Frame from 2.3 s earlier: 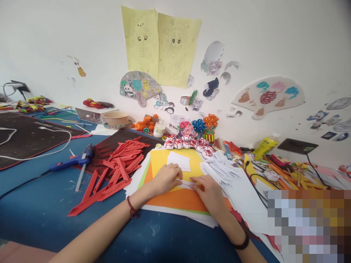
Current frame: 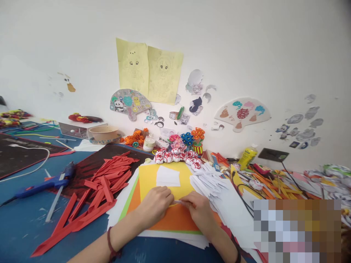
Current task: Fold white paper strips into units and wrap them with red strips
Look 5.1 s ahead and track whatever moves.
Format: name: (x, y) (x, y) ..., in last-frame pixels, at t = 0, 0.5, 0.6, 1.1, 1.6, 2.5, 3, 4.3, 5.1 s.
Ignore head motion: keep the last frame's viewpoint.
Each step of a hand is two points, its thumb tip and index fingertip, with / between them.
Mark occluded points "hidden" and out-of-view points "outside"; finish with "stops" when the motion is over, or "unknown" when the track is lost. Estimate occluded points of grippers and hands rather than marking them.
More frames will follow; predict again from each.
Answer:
narrow folded white paper strip: (177, 202) (176, 200) (175, 201) (176, 204) (175, 201) (180, 202) (181, 198) (206, 183) hidden
left hand: (173, 200)/(168, 205) (175, 199)/(165, 204) (174, 200)/(166, 205) (178, 204)/(169, 208) (174, 198)/(168, 203) (179, 199)/(173, 205) (176, 195)/(171, 200) (169, 184)/(169, 180) (168, 175)/(170, 176)
right hand: (184, 199)/(179, 204) (186, 199)/(179, 201) (183, 199)/(178, 199) (180, 203)/(177, 209) (180, 200)/(180, 204) (186, 197)/(184, 206) (194, 194)/(189, 202) (210, 183)/(207, 174) (176, 174)/(175, 179)

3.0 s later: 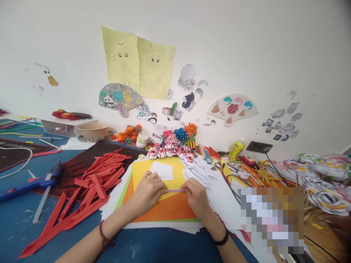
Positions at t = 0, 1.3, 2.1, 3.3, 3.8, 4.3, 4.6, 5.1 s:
narrow folded white paper strip: (173, 191) (197, 176) hidden hidden hidden hidden hidden hidden
white paper rectangle: (162, 172) (164, 173) (165, 171) (157, 188) (157, 189) (157, 190) (156, 193) (162, 191)
left hand: (168, 189)/(164, 193) (162, 179)/(162, 175) (161, 170)/(163, 171) (165, 173)/(165, 175) (165, 174)/(164, 177) (165, 173)/(164, 177) (163, 171)/(162, 178) (165, 178)/(163, 186)
right hand: (185, 187)/(181, 194) (201, 175)/(198, 167) (168, 168)/(167, 173) (163, 179)/(162, 189) (163, 179)/(162, 192) (163, 181)/(163, 188) (163, 182)/(163, 191) (167, 180)/(168, 188)

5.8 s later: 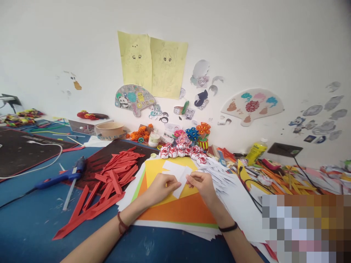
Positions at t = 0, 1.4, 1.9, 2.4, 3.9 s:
white paper rectangle: (182, 183) (182, 184) (180, 186) (180, 190) (184, 196)
left hand: (181, 182)/(174, 192) (179, 175)/(178, 174) (177, 173)/(176, 177) (177, 179)/(181, 174) (176, 175)/(175, 180)
right hand: (185, 176)/(186, 182) (181, 180)/(178, 174) (181, 177)/(179, 182) (179, 178)/(184, 188) (179, 183)/(193, 189)

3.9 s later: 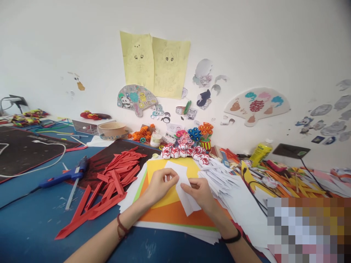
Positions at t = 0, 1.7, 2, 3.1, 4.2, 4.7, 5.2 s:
white paper rectangle: (187, 197) (184, 172) (184, 171) (188, 168) (190, 171) (188, 171) (189, 180)
right hand: (181, 184)/(196, 190) (186, 177)/(185, 181) (186, 177)/(188, 182) (183, 178)/(180, 179) (184, 181)/(183, 184) (185, 180)/(184, 183) (187, 176)/(185, 178)

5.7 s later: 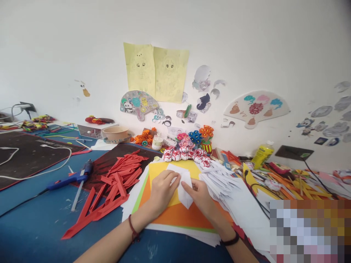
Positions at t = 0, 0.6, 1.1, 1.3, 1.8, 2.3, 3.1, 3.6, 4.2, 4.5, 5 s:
white paper rectangle: (185, 191) (186, 191) (186, 193) (186, 193) (187, 194) (189, 193) (186, 180) (188, 175) (186, 175) (186, 174) (186, 171)
left hand: (178, 178)/(179, 179) (181, 176)/(181, 179) (183, 178)/(181, 183) (183, 178)/(181, 183) (181, 178)/(181, 181) (180, 180)/(180, 186) (180, 177)/(176, 178) (183, 181)/(178, 184) (184, 187)/(182, 180) (177, 185)/(183, 187) (180, 178)/(177, 176)
right hand: (182, 182)/(187, 191) (183, 183)/(190, 193) (183, 185)/(186, 193) (182, 184)/(185, 193) (183, 186)/(187, 195) (184, 185)/(193, 194) (188, 181)/(188, 176) (184, 182)/(183, 183) (188, 178)/(188, 188) (188, 179)/(188, 188) (184, 180)/(183, 181)

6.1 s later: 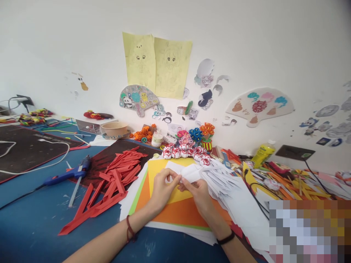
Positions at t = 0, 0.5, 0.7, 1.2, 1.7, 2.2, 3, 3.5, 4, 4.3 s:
white paper rectangle: (190, 174) (188, 177) (189, 177) (189, 178) (189, 177) (189, 177) (177, 189) stops
left hand: (180, 176)/(177, 180) (180, 177)/(177, 184) (180, 177)/(177, 185) (181, 178)/(176, 189) (182, 179)/(176, 191) (183, 180)/(178, 190) (173, 185)/(171, 185) (173, 186)/(172, 186) (173, 185)/(172, 188) (171, 185)/(171, 190)
right hand: (182, 178)/(179, 181) (182, 182)/(180, 187) (182, 182)/(180, 187) (181, 183)/(181, 189) (184, 182)/(185, 189) (183, 181)/(185, 189) (183, 187)/(186, 188) (185, 189)/(184, 187) (184, 187)/(183, 190) (185, 187)/(182, 190)

